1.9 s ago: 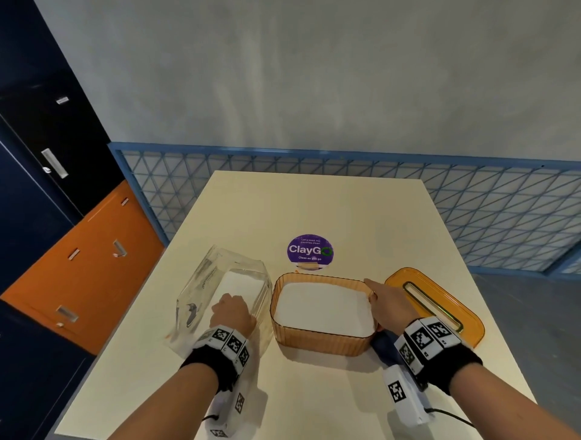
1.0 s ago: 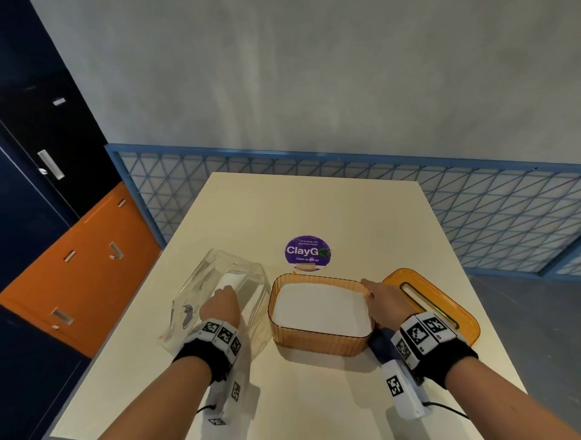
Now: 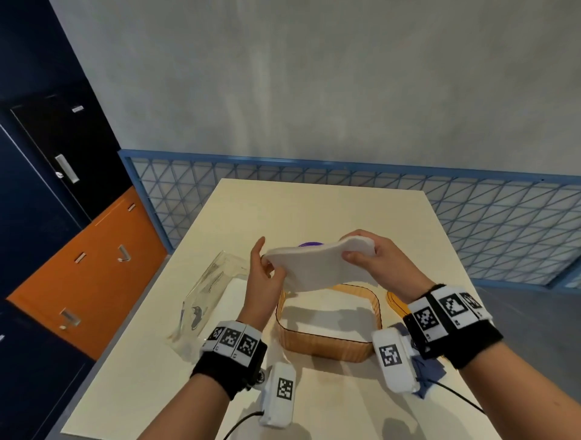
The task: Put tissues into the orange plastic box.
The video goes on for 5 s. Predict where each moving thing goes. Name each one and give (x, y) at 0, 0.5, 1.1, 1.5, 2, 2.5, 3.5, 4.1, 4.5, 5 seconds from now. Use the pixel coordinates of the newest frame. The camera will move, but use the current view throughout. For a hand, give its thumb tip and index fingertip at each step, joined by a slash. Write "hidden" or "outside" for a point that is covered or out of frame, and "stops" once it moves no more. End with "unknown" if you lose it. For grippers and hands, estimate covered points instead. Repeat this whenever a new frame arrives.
white tissue stack: (318, 264) (329, 293) (333, 307) (331, 315) (335, 323) stops
white tissue stack: (227, 306) (227, 306) (227, 306) (227, 306) (244, 297) (244, 293) (334, 265) (327, 293) (335, 291) (344, 296)
left hand: (280, 267)/(266, 236) (288, 280)/(279, 255) (306, 292)/(318, 269) (296, 321)/(316, 297) (253, 314)/(235, 303) (251, 321)/(236, 303) (325, 300)/(326, 262) (289, 285)/(291, 266) (297, 282)/(294, 269) (298, 276)/(290, 261)
right hand: (343, 253)/(337, 250) (361, 288)/(363, 279) (346, 311)/(337, 280) (345, 335)/(332, 302) (372, 306)/(368, 279) (373, 308)/(369, 278) (330, 252)/(327, 247) (344, 290)/(347, 278) (353, 296)/(356, 284) (363, 293)/(362, 292)

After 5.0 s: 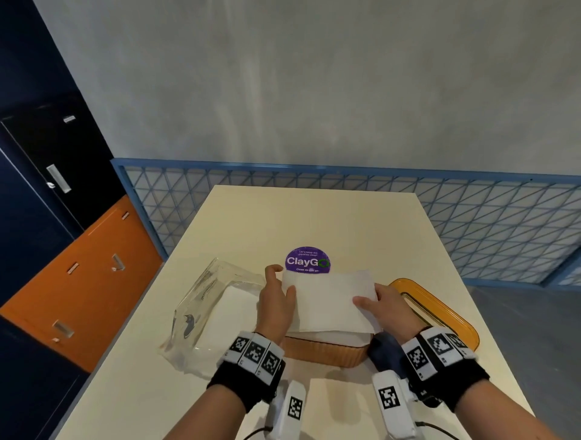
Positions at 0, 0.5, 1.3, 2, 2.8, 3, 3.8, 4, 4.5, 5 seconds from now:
white tissue stack: (329, 301) (330, 315) stops
white tissue stack: (229, 320) (229, 320) (229, 320) (238, 305) (235, 298) (238, 281) (319, 273) (313, 271) (326, 294) (327, 282)
left hand: (289, 282)/(282, 267) (286, 294)/(291, 264) (290, 317)/(313, 298) (249, 329)/(240, 319) (229, 319)/(230, 310) (225, 297)/(227, 294) (321, 309)/(315, 278) (284, 274)/(256, 254) (297, 293)/(300, 285) (287, 282)/(290, 271)
right hand: (354, 297)/(354, 296) (351, 314)/(360, 294) (350, 328)/(327, 300) (368, 307)/(361, 277) (365, 305)/(360, 278) (361, 288)/(359, 270) (335, 260)/(330, 256) (336, 251)/(331, 246) (350, 295)/(351, 282) (351, 287)/(349, 272)

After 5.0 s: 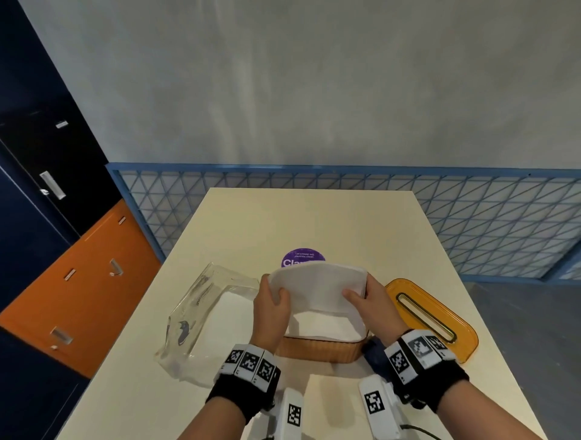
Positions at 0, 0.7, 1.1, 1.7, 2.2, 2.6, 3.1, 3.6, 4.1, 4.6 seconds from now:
white tissue stack: (319, 288) (323, 310) (327, 311) (320, 314) (314, 317) stops
white tissue stack: (226, 326) (226, 326) (226, 326) (226, 326) (244, 310) (237, 309) (232, 285) (301, 262) (303, 259) (315, 282)
left hand: (281, 286)/(283, 275) (277, 305)/(273, 268) (294, 305)/(312, 284) (279, 323)/(307, 299) (237, 307)/(230, 299) (247, 341)/(231, 323) (217, 302)/(221, 304) (297, 301)/(304, 262) (268, 263)/(263, 244) (274, 277)/(276, 266)
right hand: (346, 290)/(343, 275) (352, 308)/(357, 296) (352, 304)/(350, 273) (349, 333)/(321, 305) (349, 299)/(342, 280) (348, 306)/(354, 277) (354, 296)/(357, 267) (310, 248)/(305, 248) (328, 251)/(322, 241) (340, 277)/(342, 265)

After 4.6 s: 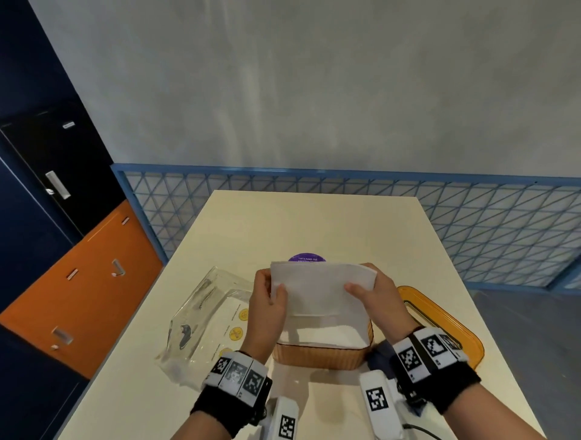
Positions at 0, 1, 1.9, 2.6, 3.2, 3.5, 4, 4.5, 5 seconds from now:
white tissue stack: (320, 289) (319, 318) (321, 321) (321, 320) (323, 325) (324, 323) (320, 322) stops
left hand: (279, 284)/(280, 272) (314, 338)/(316, 318) (315, 330)/(319, 323) (320, 336)/(319, 328) (311, 312)/(312, 313) (310, 325)/(310, 315) (303, 323)/(303, 318) (296, 301)/(295, 307) (282, 338)/(291, 326)
right hand: (345, 284)/(347, 272) (335, 323)/(327, 305) (332, 346)/(326, 322) (330, 338)/(326, 323) (332, 327)/(330, 324) (338, 325)/(344, 326) (338, 330)/(337, 318) (349, 303)/(350, 312) (352, 314)/(347, 314)

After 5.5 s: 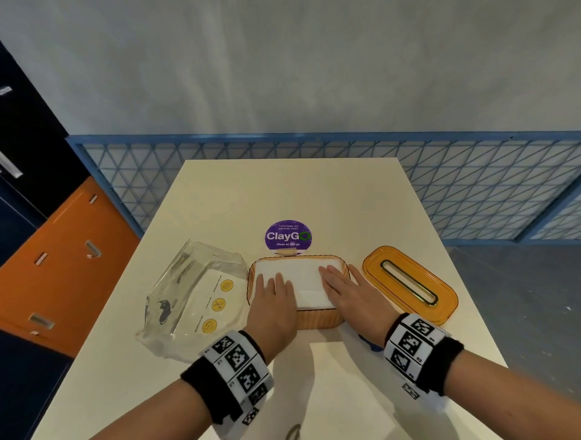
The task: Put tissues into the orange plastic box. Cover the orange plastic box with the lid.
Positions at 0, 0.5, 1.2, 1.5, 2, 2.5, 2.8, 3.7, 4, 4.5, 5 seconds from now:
white tissue stack: (300, 282) (301, 287) (307, 286) (313, 285) (310, 282) (304, 281) (304, 281) (304, 281) (304, 281) (300, 282) (300, 277)
orange slotted plastic lid: (410, 283) (410, 283) (410, 283) (406, 280) (371, 255) (312, 276) (298, 280) (307, 283) (307, 282) (302, 284) (302, 285)
left hand: (286, 304)/(286, 274) (302, 296)/(301, 276) (287, 324)/(302, 304) (297, 299)/(309, 281) (298, 300)/(311, 280) (296, 297)/(295, 279) (247, 281)/(249, 265) (286, 282)/(287, 278) (289, 270)/(289, 266) (286, 267)/(286, 268) (289, 275)/(290, 258)
right hand: (350, 313)/(331, 285) (342, 296)/(322, 282) (369, 271)/(356, 251) (390, 299)/(411, 262) (365, 289)/(378, 226) (328, 313)/(309, 241) (318, 316)/(289, 245) (322, 279)/(320, 242) (324, 274)/(322, 242) (308, 275)/(309, 269) (304, 276)/(305, 256)

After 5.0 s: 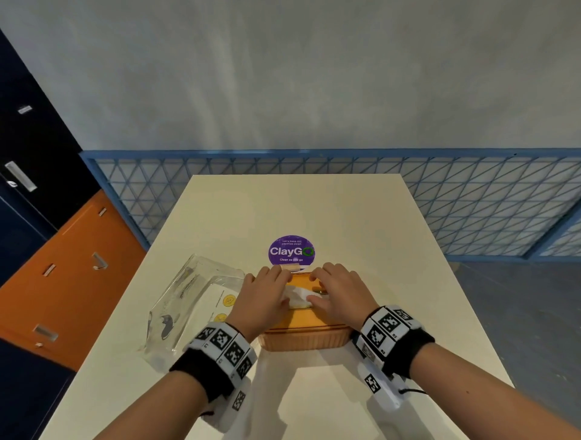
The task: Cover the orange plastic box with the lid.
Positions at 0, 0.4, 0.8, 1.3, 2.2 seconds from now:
left hand: (291, 291)/(292, 274) (275, 282)/(276, 276) (262, 280)/(264, 284) (258, 287)/(263, 291) (259, 273)/(262, 282)
right hand: (306, 293)/(308, 273) (322, 298)/(320, 287) (325, 268)/(322, 264) (345, 276)/(344, 275) (342, 274)/(345, 280)

